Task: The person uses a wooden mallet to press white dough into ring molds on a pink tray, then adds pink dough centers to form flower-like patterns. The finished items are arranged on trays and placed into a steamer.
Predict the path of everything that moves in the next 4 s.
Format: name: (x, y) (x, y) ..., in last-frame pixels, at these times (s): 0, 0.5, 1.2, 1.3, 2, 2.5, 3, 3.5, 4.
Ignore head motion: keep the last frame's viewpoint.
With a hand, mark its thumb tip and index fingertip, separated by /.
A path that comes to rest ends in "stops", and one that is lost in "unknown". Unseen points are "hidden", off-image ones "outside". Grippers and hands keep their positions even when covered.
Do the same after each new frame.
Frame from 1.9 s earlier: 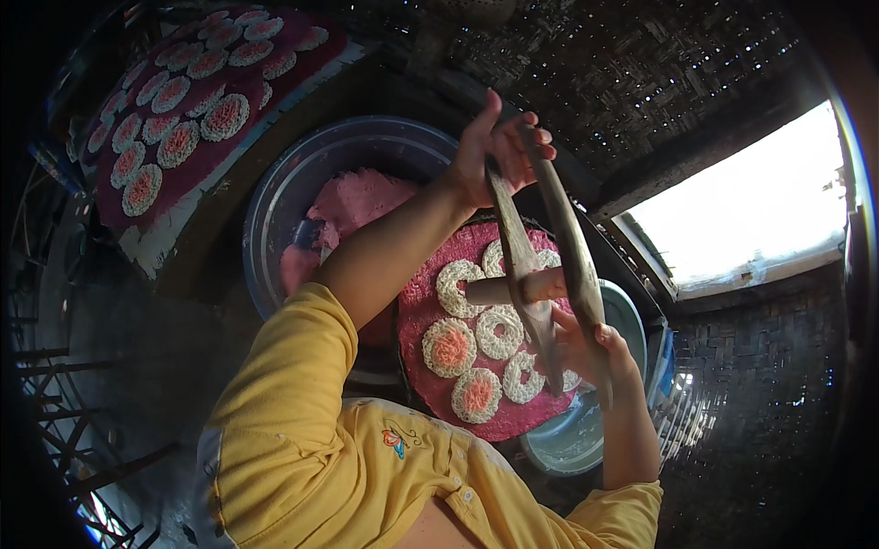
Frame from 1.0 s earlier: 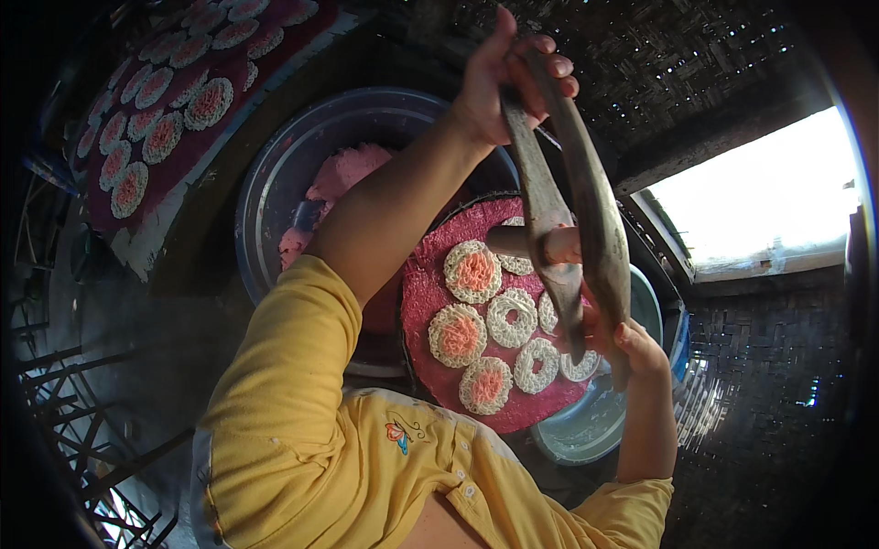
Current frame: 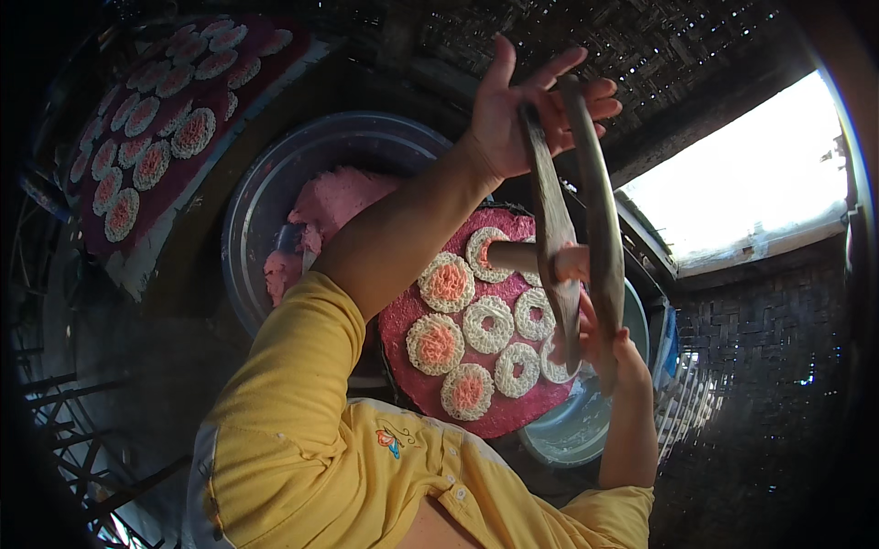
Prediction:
wooden dough press: (577, 250) (562, 318) (608, 371) (603, 379) (614, 378) (629, 356) (637, 346) (605, 307) (605, 279)
left hand: (494, 43)/(578, 54) (499, 124)/(562, 142) (563, 137)/(635, 174) (562, 176)/(620, 205) (573, 159)/(633, 193) (590, 187)/(627, 213) (590, 166)/(641, 189) (546, 138)/(595, 162) (547, 109)/(596, 134)
right hand: (626, 335)/(575, 300) (597, 373)/(564, 378) (622, 416)/(577, 419) (616, 421)/(578, 433) (605, 416)/(581, 408) (630, 393)/(607, 408) (636, 390)/(610, 394) (614, 347)/(590, 364) (618, 331)/(597, 322)

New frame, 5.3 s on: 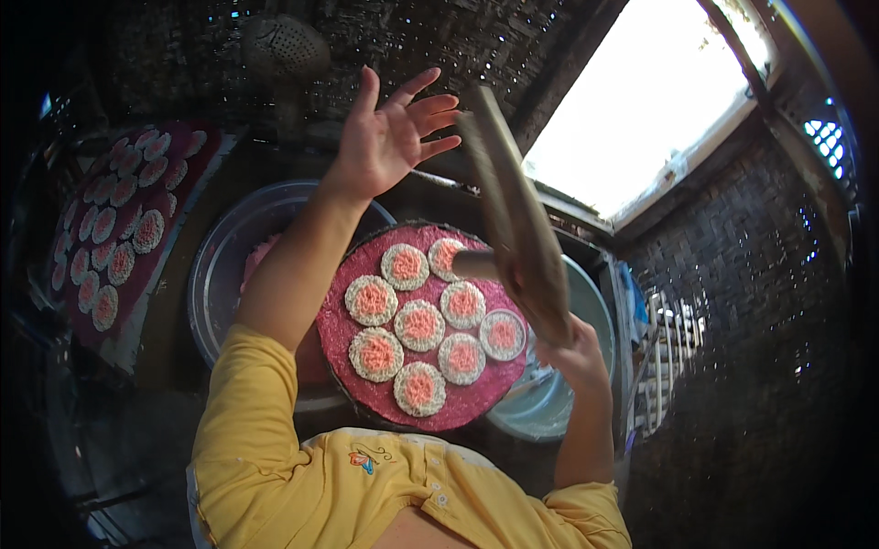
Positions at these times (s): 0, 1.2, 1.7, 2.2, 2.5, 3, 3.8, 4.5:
wooden dough press: (519, 240) (376, 440) (388, 456) (388, 456) (388, 456) (388, 456) (388, 456) hidden
white ring mold: (503, 335) (503, 335) (503, 335) (502, 324) (504, 321) (464, 469) (446, 457) hidden
round pink mat with raw flower crackers: (419, 325) (419, 325) (419, 325) (419, 325) (419, 325) (419, 325) (427, 320) (430, 312)
left hand: (361, 71)/(441, 73) (98, 337)/(131, 315) (97, 366)/(119, 344) (91, 372)/(109, 349) (92, 364)/(111, 341) (120, 337)/(150, 323) (324, 284)/(317, 274) (349, 284)/(343, 264)
right hand: (539, 351)/(539, 331) (409, 456)/(409, 430) (453, 411)/(457, 410) (527, 330)/(529, 335) (525, 328)/(529, 333) (485, 463)/(489, 458) (542, 347)/(542, 344) (529, 288)/(533, 289)

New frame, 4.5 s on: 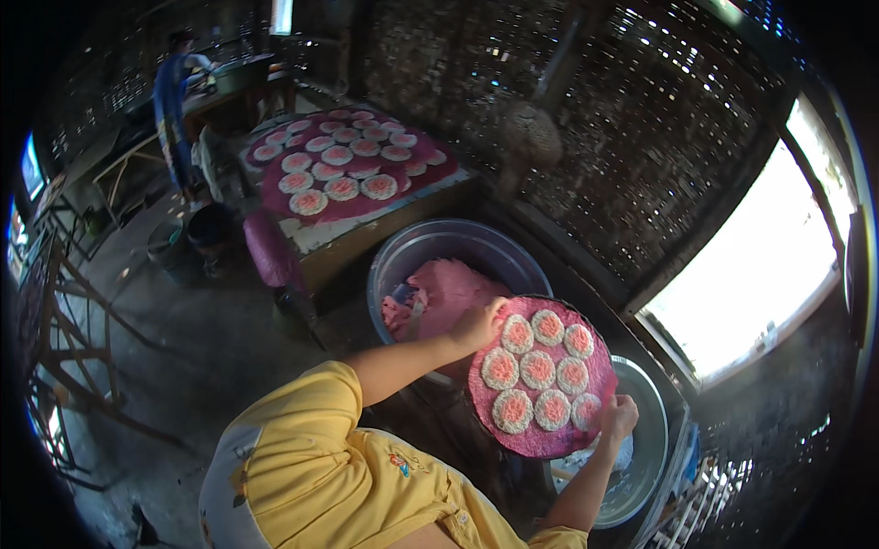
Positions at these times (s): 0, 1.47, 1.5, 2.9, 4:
round pink mat with raw flower crackers: (540, 373) (322, 194) stops
left hand: (499, 321)/(504, 305) (204, 308)/(195, 304) (206, 337)/(197, 334) (168, 211)/(170, 210) (300, 135)/(300, 141)
right hand: (614, 397)/(616, 399) (382, 236)/(388, 244) (373, 239)/(379, 248) (239, 164)/(241, 156) (266, 167)/(276, 164)

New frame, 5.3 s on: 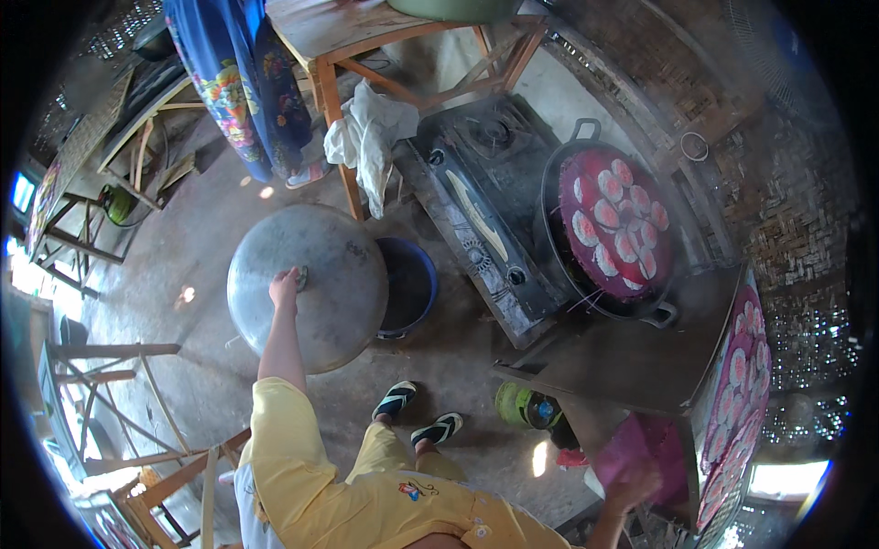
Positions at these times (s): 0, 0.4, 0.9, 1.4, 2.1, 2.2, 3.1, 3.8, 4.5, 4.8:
metal steamer lid: (306, 288) (329, 290) (331, 281) (317, 265) stops
wire lifting hook: hidden hidden (609, 218) (609, 218) (612, 218) (606, 215) (623, 199) (477, 200) (535, 122) (570, 110)
wire lifting hook: hidden hidden (638, 249) (638, 249) (638, 249) (638, 249) (638, 249) (633, 220) (714, 243) (730, 232)
stack of bamboo steamer trays: (608, 236) (608, 236) (608, 236) (608, 236) (608, 236) (608, 236) (608, 236) (608, 236) (602, 218) (614, 218)
round purple mat with steamed flower crackers: (588, 247) (588, 247) (588, 247) (588, 247) (588, 247) (588, 247) (588, 247) (588, 247) (579, 224) (587, 211)
left hand: (296, 268)/(294, 271) (317, 276)/(316, 278) (335, 256)/(314, 237) (566, 213)/(571, 179) (616, 213)/(612, 201) (601, 214)/(595, 202) (582, 196)/(582, 191) (457, 194)/(451, 198) (533, 95)/(541, 103) (572, 76)/(577, 84)
right hand: (633, 464)/(648, 458) (520, 507)/(529, 500) (506, 499)/(513, 495) (527, 503)/(524, 502) (536, 458)/(532, 454) (535, 453)/(532, 450) (559, 413)/(558, 406) (614, 217)/(613, 213) (734, 219)/(730, 226) (760, 206)/(754, 215)

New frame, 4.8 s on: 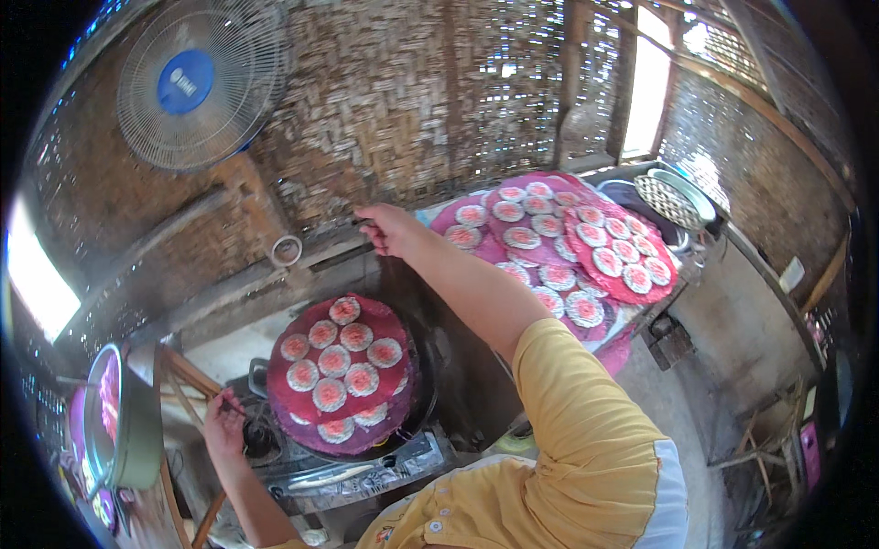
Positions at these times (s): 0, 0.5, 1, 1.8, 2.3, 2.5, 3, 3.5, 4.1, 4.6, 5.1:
wire lifting hook: (247, 409) (145, 338) (564, 165) (774, 305) (749, 210) (721, 186) (682, 165) (674, 212) (658, 268) stops
wire lifting hook: (374, 261) (478, 166) hidden hidden (835, 276) (804, 228) (749, 187) (756, 217) (729, 289) hidden hidden
stack of bamboo steamer trays: (346, 384) (358, 395) (673, 422) (770, 392) (764, 299) (752, 255) (711, 216) (705, 236) stops
round red-pink mat with steamed flower crackers: (336, 361) (328, 339) (688, 355) (789, 368) (775, 276) (758, 233) (707, 195) (700, 199) stops
round purple mat with steamed flower crackers: (334, 435) (311, 488) (681, 497) (768, 388) (762, 289) (754, 248) (718, 215) (715, 226) stops
left hand: (217, 395)/(224, 390) (74, 280)/(82, 265) outside/(500, 23) (799, 264)/(795, 272) (765, 182)/(762, 183) (736, 142)/(730, 143) (697, 123)/(689, 123) (648, 168)/(637, 170) (700, 287)/(701, 276) (690, 482)/(676, 494) (707, 511)/(696, 521)
right hand: (353, 212)/(362, 220) outside/(490, 40) unknown

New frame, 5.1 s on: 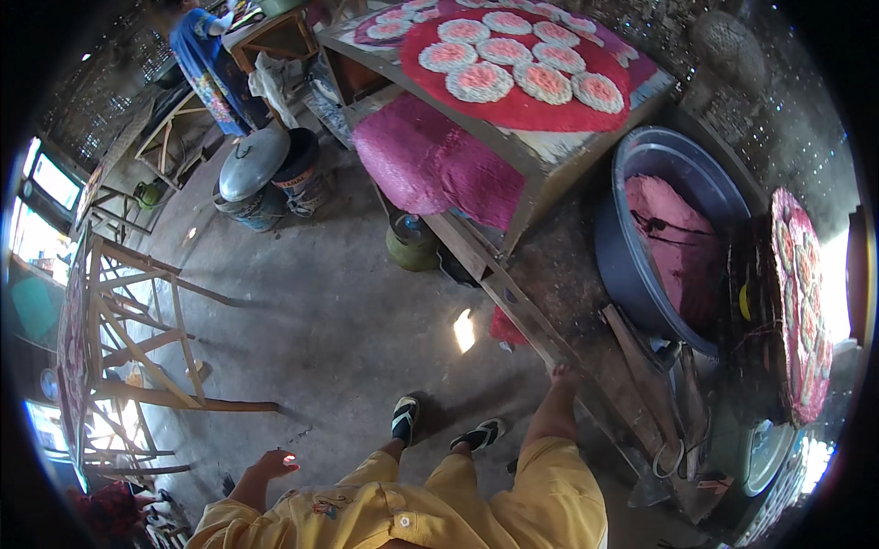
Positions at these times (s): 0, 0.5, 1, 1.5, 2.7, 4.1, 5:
round red-pink mat with steamed flower crackers: (805, 295) (805, 295) (805, 295) (805, 295) (815, 313) (676, 194) hidden
round purple mat with steamed flower crackers: (786, 295) (786, 295) (786, 295) (786, 295) (803, 274) (612, 388) hidden
round woven bamboo tray: hidden (526, 394) outside outside (664, 519) (746, 456) hidden
left hand: (298, 469)/(293, 457) (311, 426)/(308, 414) (348, 355)/(347, 345) (700, 406)/(726, 396) (838, 310)/(836, 306) outside outside
right hand: (578, 368)/(572, 361) (542, 465)/(548, 458) outside unknown

